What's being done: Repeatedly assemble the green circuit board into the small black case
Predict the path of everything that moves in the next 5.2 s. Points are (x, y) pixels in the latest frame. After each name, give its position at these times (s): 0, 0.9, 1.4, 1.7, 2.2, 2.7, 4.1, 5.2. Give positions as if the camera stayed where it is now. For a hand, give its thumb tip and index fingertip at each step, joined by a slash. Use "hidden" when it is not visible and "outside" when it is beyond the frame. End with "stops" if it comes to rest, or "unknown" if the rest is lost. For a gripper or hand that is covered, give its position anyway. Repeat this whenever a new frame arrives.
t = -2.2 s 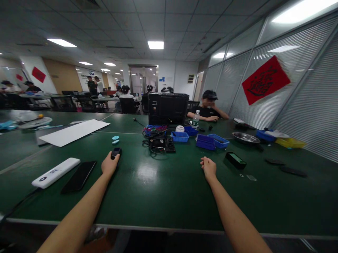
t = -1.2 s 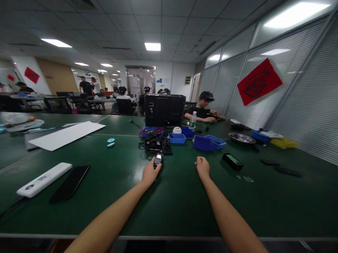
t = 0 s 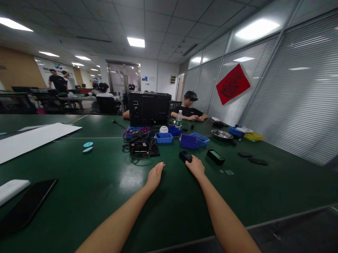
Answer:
small black case with display window: (185, 157) (191, 157) (190, 157) (191, 157) (191, 157) (190, 157) (194, 150) (171, 166)
left hand: (161, 164)/(164, 163) (162, 165)/(167, 167) (163, 165)/(166, 168) (163, 165)/(167, 168) (163, 165)/(166, 168) (164, 166)/(167, 169) (164, 166)/(167, 169) (167, 169)/(167, 162)
right hand: (186, 161)/(190, 158) (190, 161)/(196, 159) (189, 160)/(194, 160) (190, 161)/(195, 161) (190, 158)/(196, 159) (189, 159)/(193, 156) (192, 156)/(197, 153) (179, 158)/(179, 158)

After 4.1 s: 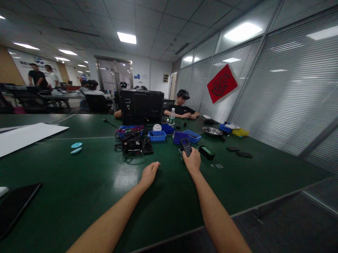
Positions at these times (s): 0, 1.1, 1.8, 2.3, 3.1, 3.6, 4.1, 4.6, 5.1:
small black case with display window: (186, 147) (164, 163) (164, 163) (164, 162) (165, 166) stops
green circuit board: (181, 153) (181, 153) (177, 156) (172, 157) (169, 159) (174, 156) (165, 160) (164, 162) (164, 165)
left hand: (157, 163)/(161, 166) (160, 166)/(160, 160) (167, 176)/(169, 166) (167, 175)/(168, 166) (163, 172)/(160, 156) (160, 172)/(156, 156) stops
right hand: (184, 152)/(190, 149) (172, 155)/(172, 155) (177, 159)/(182, 155) (173, 161)/(176, 157) (173, 164)/(172, 157) (177, 160)/(177, 154) (171, 164)/(168, 158) (171, 165)/(168, 159) (168, 169)/(166, 160)

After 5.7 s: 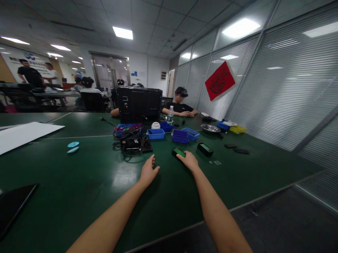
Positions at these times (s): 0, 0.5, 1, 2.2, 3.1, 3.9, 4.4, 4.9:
small black case with display window: (179, 154) (180, 154) (175, 155) (171, 156) (158, 159) (125, 168) (77, 168) (96, 167)
left hand: (158, 167)/(154, 155) (158, 167)/(154, 155) (158, 167)/(154, 155) (158, 167)/(154, 155) (159, 167)/(153, 154) (126, 175)/(120, 164) (81, 170)/(64, 170) (99, 171)/(88, 168)
right hand: (178, 155)/(183, 154) (182, 153)/(186, 155) (174, 159)/(177, 154) (170, 154)/(173, 155) (167, 155)/(166, 152) (179, 159)/(177, 159) stops

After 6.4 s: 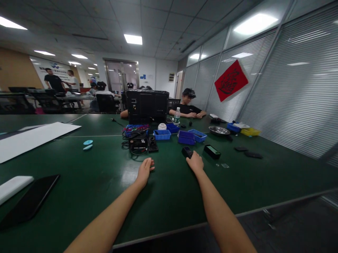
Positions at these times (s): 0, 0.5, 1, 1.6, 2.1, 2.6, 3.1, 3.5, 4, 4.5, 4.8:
small black case with display window: (187, 153) (190, 153) (190, 155) (189, 154) (183, 154) (185, 154) (184, 154) (194, 146) (174, 158) (172, 157) (168, 161)
left hand: (150, 159)/(152, 159) (151, 159)/(153, 160) (151, 159)/(154, 161) (152, 159)/(154, 162) (152, 159)/(155, 161) (152, 159)/(155, 162) (152, 159)/(155, 162) (152, 159)/(155, 162) (153, 159)/(155, 162) (157, 162)/(157, 161) (171, 169)/(171, 161)
right hand: (187, 157)/(193, 151) (190, 154)/(195, 154) (192, 152)/(196, 153) (188, 158)/(194, 154) (182, 159)/(187, 154) (184, 157)/(191, 152) (183, 159)/(189, 155) (192, 148)/(197, 146) (178, 156)/(173, 160) (172, 158)/(173, 157) (182, 152)/(182, 152)

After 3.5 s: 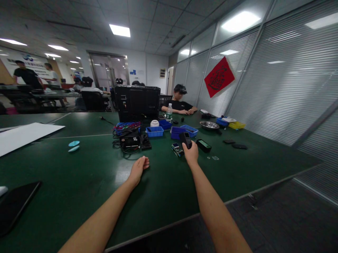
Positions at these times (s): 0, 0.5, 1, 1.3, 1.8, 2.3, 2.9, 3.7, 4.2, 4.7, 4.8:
small black case with display window: (186, 141) (167, 154) (165, 153) (161, 157) (161, 158) (162, 159) (162, 158) (166, 165) (164, 161) stops
green circuit board: (177, 150) (177, 150) (177, 150) (176, 147) (180, 150) (177, 150) (169, 153) (172, 147) (163, 154) (163, 158) (163, 158)
left hand: (145, 157)/(148, 159) (146, 157)/(148, 159) (150, 159)/(151, 158) (165, 165)/(164, 157) (163, 165)/(164, 158) (162, 164)/(163, 157) (162, 161)/(155, 149) (164, 171)/(163, 156) (161, 167)/(156, 151) (160, 166)/(155, 150) (159, 165)/(154, 150)
right hand: (184, 143)/(189, 141) (171, 152)/(167, 156) (165, 154)/(166, 153) (175, 147)/(174, 147) (182, 148)/(183, 148) (182, 148)/(181, 151) (171, 157)/(171, 150) (175, 151)/(176, 146) (168, 159)/(166, 152) (167, 161)/(165, 152) (166, 164)/(164, 155)

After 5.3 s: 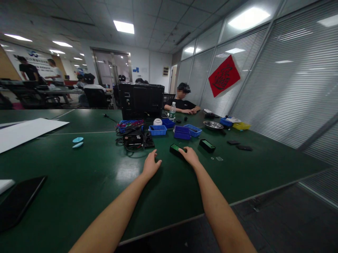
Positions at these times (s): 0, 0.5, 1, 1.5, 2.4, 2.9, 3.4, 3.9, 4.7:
small black case with display window: (177, 151) (177, 151) (172, 152) (172, 152) (174, 154) (171, 153) (176, 150) (177, 153) (168, 156)
green circuit board: (177, 149) (177, 149) hidden hidden (173, 156) hidden hidden hidden hidden
left hand: (160, 161)/(156, 150) (160, 161)/(156, 150) (160, 161)/(157, 150) (160, 160)/(156, 150) (160, 160)/(161, 154) (160, 160)/(161, 156) (160, 161)/(161, 156) (160, 160)/(161, 156) (167, 164)/(161, 152)
right hand: (179, 149)/(183, 149) (178, 150)/(181, 150) (174, 158)/(176, 149) (173, 158)/(175, 148) (180, 147)/(179, 154) (172, 154)/(177, 152) (175, 155)/(180, 147) (181, 148)/(183, 148) (173, 156)/(170, 149)

